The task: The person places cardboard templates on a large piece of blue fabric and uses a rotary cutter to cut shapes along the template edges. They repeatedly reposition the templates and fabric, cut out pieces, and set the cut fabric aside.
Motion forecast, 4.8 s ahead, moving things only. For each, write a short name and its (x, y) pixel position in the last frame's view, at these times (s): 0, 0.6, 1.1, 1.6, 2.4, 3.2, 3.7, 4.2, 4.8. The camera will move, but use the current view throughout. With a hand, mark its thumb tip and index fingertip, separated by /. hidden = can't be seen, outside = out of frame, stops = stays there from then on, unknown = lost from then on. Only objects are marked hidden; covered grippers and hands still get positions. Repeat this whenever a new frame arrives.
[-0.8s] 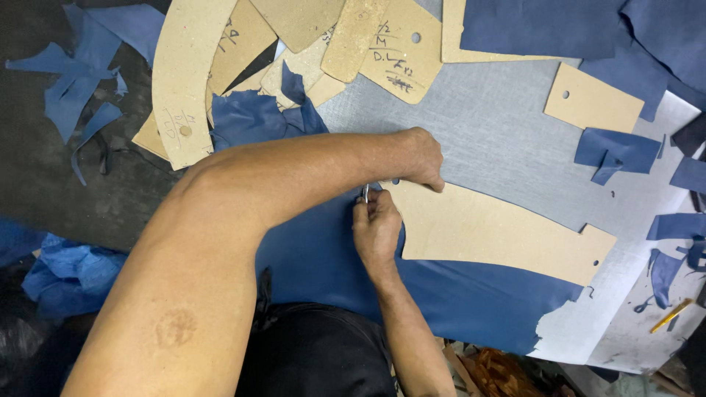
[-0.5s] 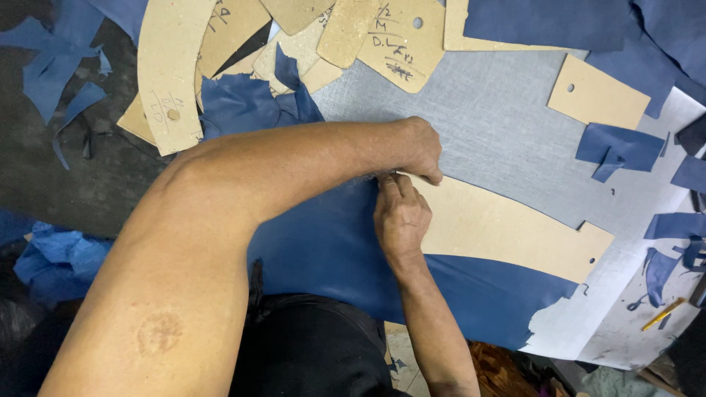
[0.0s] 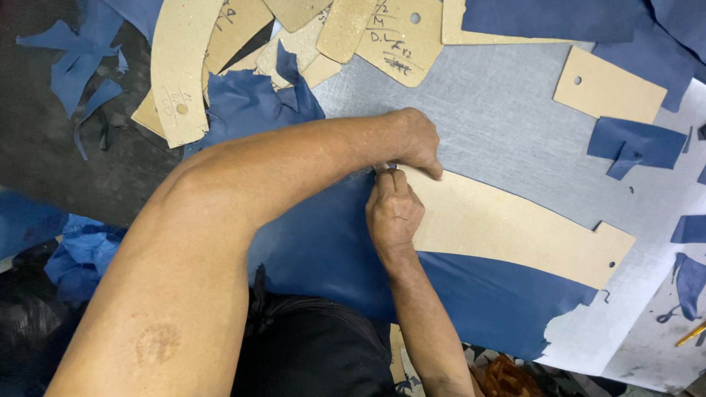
long tapered cardboard template: (505, 225) (505, 225) (505, 225) (505, 225) (507, 231) (581, 175) stops
slim metal cutting knife: (389, 168) (408, 215) (400, 259) (426, 264) (571, 304) (673, 309) outside (691, 229) (691, 229)
large blue fabric sheet: (334, 243) (334, 243) (334, 243) (334, 243) (334, 243) (334, 243) (334, 243) (380, 249) (393, 268)
long tapered blue fabric panel: hidden hidden hidden hidden hidden (451, 231) (509, 86) (579, 64) (579, 64)
left hand: (436, 183)/(412, 161) (426, 171)/(424, 165) (414, 167)/(438, 174) (401, 239)/(452, 191) (473, 253)/(505, 201) (497, 267)/(537, 244) (470, 92)/(478, 45) (360, 128)/(361, 94) (371, 103)/(359, 100)
right hand: (381, 180)/(380, 170) (415, 228)/(416, 224) (402, 270)/(405, 268) (433, 280)/(428, 261) (592, 316)/(605, 304) (662, 299)/(681, 280) outside (558, 288)/(576, 289) (603, 274)/(604, 294)

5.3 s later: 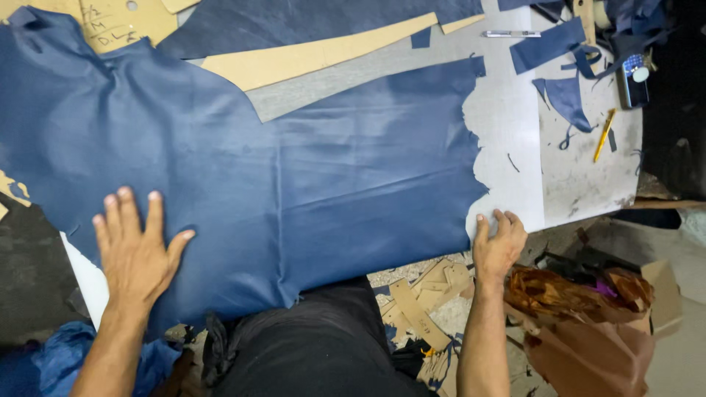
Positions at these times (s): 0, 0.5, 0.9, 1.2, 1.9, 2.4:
large blue fabric sheet: (254, 187) (288, 174) (307, 203) (351, 167) (275, 193) (266, 205)
left hand: (191, 232)/(151, 195) (159, 267)/(138, 276) (266, 200)/(241, 202) (275, 200)/(240, 194) (244, 152)/(216, 106) (222, 88)/(206, 73)
right hand: (481, 217)/(497, 211) (487, 231)/(491, 236) (487, 272)/(493, 277) (488, 245)/(505, 225) (421, 128)/(446, 91) (415, 142)/(436, 103)

